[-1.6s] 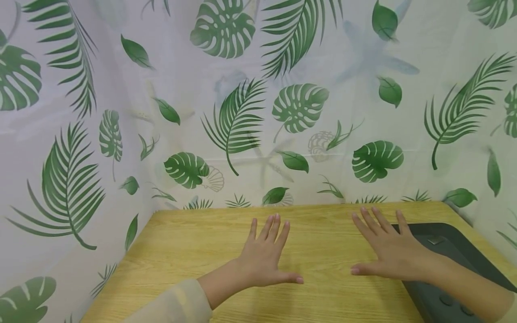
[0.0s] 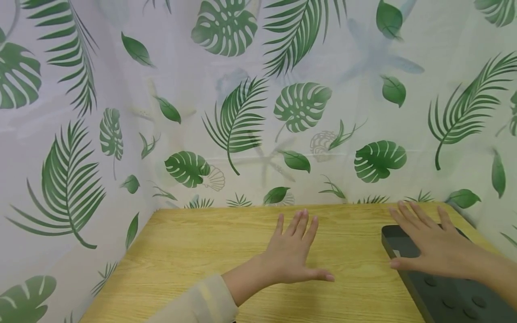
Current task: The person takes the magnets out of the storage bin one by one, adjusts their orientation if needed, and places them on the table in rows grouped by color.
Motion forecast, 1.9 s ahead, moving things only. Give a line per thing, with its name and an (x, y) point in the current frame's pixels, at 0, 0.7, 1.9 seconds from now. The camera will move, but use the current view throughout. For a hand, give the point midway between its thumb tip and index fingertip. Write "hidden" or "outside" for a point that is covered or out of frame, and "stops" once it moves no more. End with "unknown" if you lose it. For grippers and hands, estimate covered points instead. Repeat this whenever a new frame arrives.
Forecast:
right hand: (387, 225) (406, 229) (433, 240)

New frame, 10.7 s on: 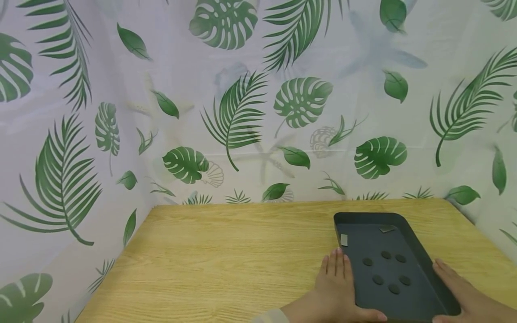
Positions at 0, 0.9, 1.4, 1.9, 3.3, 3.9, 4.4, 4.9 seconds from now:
dark gray storage bin: (388, 260) (375, 259) (369, 258) (361, 258) (336, 261) (327, 261) (324, 261) (323, 261)
left hand: (364, 274) (353, 271) (346, 270) unknown
right hand: (422, 270) (410, 269) (405, 269) (396, 269) (373, 274) (366, 276) (352, 284) (352, 306)

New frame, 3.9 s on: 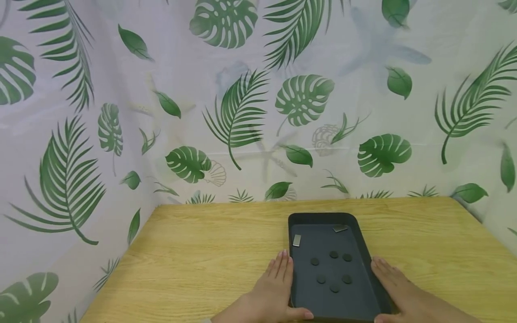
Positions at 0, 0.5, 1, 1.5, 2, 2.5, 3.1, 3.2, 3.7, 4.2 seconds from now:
dark gray storage bin: (330, 260) (327, 260) (326, 260) (326, 259) (323, 261) (317, 259) (316, 263) stops
right hand: (370, 275) (355, 283) (356, 305) (359, 305) (363, 306) (362, 305) (359, 312) stops

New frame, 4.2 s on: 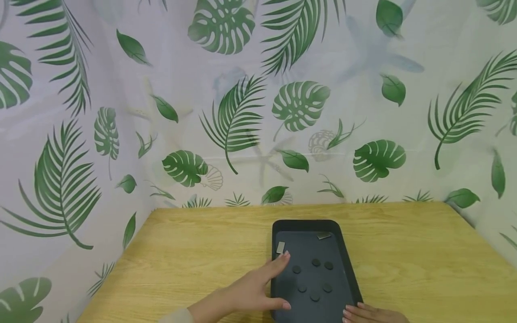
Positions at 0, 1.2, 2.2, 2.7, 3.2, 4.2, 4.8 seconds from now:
round black magnet: (302, 288) (302, 288) (302, 288) (300, 287) (302, 287) (301, 286) (297, 275)
left hand: (294, 267) (302, 259) (306, 273) (308, 277) (308, 278) (307, 273) (305, 266)

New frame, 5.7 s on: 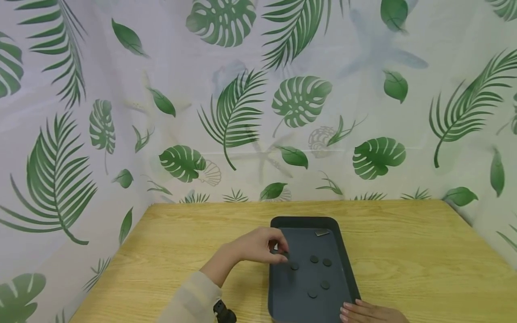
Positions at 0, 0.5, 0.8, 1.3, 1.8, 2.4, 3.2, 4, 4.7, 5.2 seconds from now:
round black magnet: (285, 256) (268, 251) (260, 247) (253, 241) (249, 236) (249, 235) (246, 234) (251, 234) (252, 231) hidden
left hand: (292, 248) (276, 244) (269, 242) (263, 237) (259, 232) (260, 231) (257, 229) (262, 228) (263, 226) (263, 224)

